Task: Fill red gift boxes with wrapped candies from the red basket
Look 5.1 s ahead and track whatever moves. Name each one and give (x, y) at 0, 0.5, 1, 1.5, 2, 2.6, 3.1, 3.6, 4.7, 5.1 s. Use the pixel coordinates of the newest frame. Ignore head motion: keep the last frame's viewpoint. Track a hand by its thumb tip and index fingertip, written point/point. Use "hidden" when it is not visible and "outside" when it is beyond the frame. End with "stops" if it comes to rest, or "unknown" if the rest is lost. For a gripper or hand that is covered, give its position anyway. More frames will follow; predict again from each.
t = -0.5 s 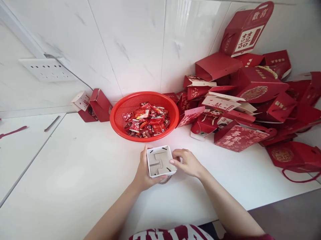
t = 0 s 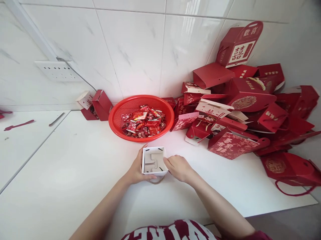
small red gift box with white interior: (154, 163) (151, 156) (152, 158) (152, 159) (152, 159) (153, 161) stops
large red snack packet: hidden (152, 131) (152, 131) (148, 131) (149, 126) (145, 127) (147, 133) (151, 129) (150, 130) (151, 132)
left hand: (156, 178)/(148, 146) (152, 170)/(146, 144) (151, 173)/(146, 145) (151, 174)/(146, 146) (152, 174)/(148, 146) (135, 137)/(146, 147) (149, 141)/(145, 149) (147, 138)/(147, 143) (151, 141)/(149, 149) (154, 143)/(153, 148)
right hand: (165, 158)/(169, 170) (157, 123)/(157, 126) (149, 117)/(150, 115) (154, 135)/(150, 127) (151, 128)/(151, 129) (154, 136)/(140, 126) (150, 137)/(146, 137) (152, 135)/(149, 135) (157, 132)/(158, 138) (154, 136)/(155, 145)

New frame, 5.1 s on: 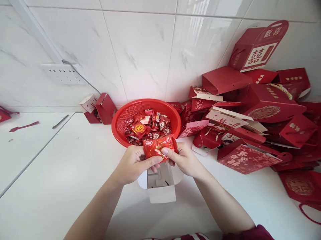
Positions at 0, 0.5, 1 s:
large red snack packet: (160, 148) (163, 152) (161, 155)
left hand: (162, 158)/(160, 163) (164, 162)/(163, 158) (158, 152)/(154, 159)
right hand: (162, 150)/(162, 159) (167, 145)/(168, 152) (163, 150)/(164, 152)

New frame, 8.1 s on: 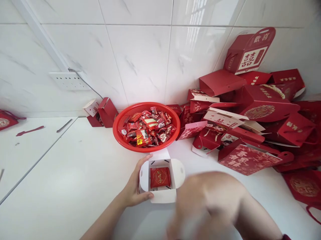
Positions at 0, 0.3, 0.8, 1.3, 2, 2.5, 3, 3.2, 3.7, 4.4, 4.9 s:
small red gift box with white interior: (161, 178) (162, 179) (163, 176) (162, 175) (161, 174) (161, 173) (161, 174) (161, 175) (163, 178) (165, 177) (162, 185)
dark red candy packet with white heart: hidden hidden hidden (166, 142) (160, 175) (160, 175) (160, 175) (160, 175) hidden hidden hidden
small bright red wrapped candy: hidden hidden hidden hidden hidden hidden (151, 136) (156, 162) (163, 177) stops
left hand: (153, 197)/(149, 158) (156, 196)/(145, 157) (158, 199)/(146, 154) (159, 199)/(150, 155) (155, 198)/(147, 153) (155, 198)/(148, 154) (155, 195)/(149, 154) (155, 196)/(150, 154) (143, 184)/(143, 160) (153, 192)/(145, 159) (159, 201)/(154, 169)
right hand: (175, 225)/(164, 212) (155, 136)/(154, 134) (156, 140)/(151, 134) (159, 136)/(156, 136) (159, 130)/(152, 132) (153, 139)/(146, 135) (154, 139)/(150, 135) (169, 154)/(161, 158) (189, 169)/(182, 160) (175, 178)/(178, 152) (174, 179)/(168, 167)

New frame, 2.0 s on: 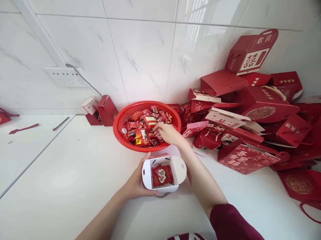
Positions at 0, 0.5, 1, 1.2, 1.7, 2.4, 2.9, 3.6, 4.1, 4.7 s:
small red gift box with white interior: (163, 174) (163, 171) (163, 173) (163, 175) (167, 179) (169, 178) (167, 186) (163, 186) (146, 186) (118, 175)
small bright red wrapped candy: hidden hidden (156, 135) (161, 162) (169, 178) (169, 178) (169, 178) hidden hidden hidden
left hand: (157, 198)/(148, 153) (157, 198)/(150, 154) (157, 195)/(151, 154) (158, 196)/(152, 154) (145, 185)/(145, 159) (156, 192)/(147, 159) (161, 200)/(156, 169) (154, 178)/(152, 166) (151, 190)/(147, 167) (119, 174)/(116, 155)
right hand: (161, 130)/(153, 132) (154, 138)/(147, 134) (157, 138)/(152, 135) (172, 154)/(164, 157) (190, 169)/(184, 160) (177, 178)/(180, 152) (177, 178)/(171, 167) (175, 192)/(167, 177) outside/(140, 214) (157, 223)/(150, 221)

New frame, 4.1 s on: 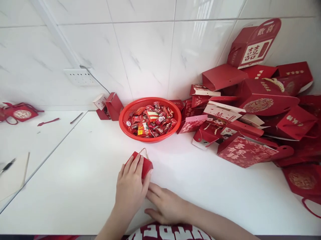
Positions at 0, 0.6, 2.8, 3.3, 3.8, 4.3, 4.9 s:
small red gift box with white interior: (142, 165) (121, 158) (82, 113) (85, 108) stops
left hand: (148, 172)/(146, 153) (123, 159)/(121, 144) (80, 114)/(73, 111) (91, 110)/(76, 108) (95, 125)/(82, 121) (121, 138)/(112, 133) (146, 160)/(143, 148)
right hand: (148, 211)/(139, 190) (153, 199)/(147, 197) unknown

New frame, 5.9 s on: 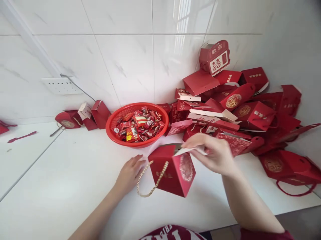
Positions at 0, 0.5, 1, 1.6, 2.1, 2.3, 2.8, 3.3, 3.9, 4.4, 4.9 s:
red gift box with gold emblem and gold rope handle: (172, 170) (155, 163) (154, 164) (159, 179) (153, 174) (152, 174) (155, 171) (155, 168) (151, 164) (152, 163) (153, 165)
right hand: (193, 150)/(190, 150) (161, 162)/(161, 162) (163, 151)/(158, 145) (161, 162)/(165, 165) (153, 175)/(150, 151) (156, 185)/(148, 152) (158, 185)/(155, 152) (160, 184)/(159, 147) (156, 181)/(153, 148) (161, 133)/(153, 133) (146, 129)/(149, 124)

